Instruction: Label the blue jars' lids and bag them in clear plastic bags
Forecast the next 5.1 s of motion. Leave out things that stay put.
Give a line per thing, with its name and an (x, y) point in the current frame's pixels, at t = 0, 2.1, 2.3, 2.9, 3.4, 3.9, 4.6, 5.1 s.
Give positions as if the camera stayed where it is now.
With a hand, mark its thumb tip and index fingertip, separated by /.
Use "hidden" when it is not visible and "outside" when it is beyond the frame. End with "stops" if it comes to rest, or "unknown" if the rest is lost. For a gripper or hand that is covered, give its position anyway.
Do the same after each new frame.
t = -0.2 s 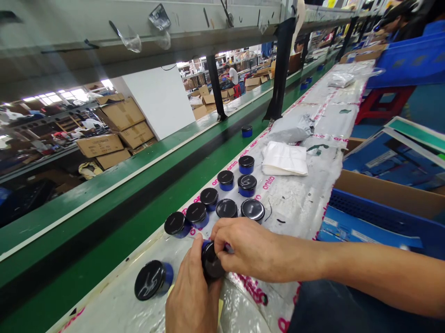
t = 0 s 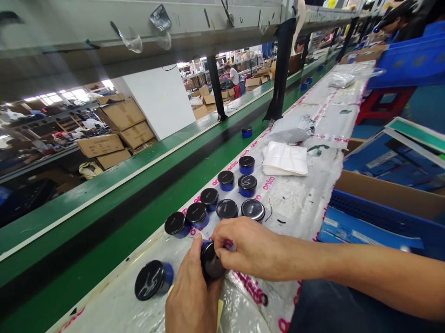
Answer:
blue jar with black lid: (212, 261) hidden hidden hidden (200, 242) stops
clear plastic bag: hidden hidden hidden (283, 152) (277, 185) (246, 183) (265, 195) (254, 206)
right hand: (222, 255)/(220, 258) (282, 161)/(277, 163) (282, 156)/(280, 159) (281, 156)/(280, 159) (277, 169)/(272, 170) (258, 186)/(258, 190) (275, 210)/(274, 217) (272, 210)/(272, 215)

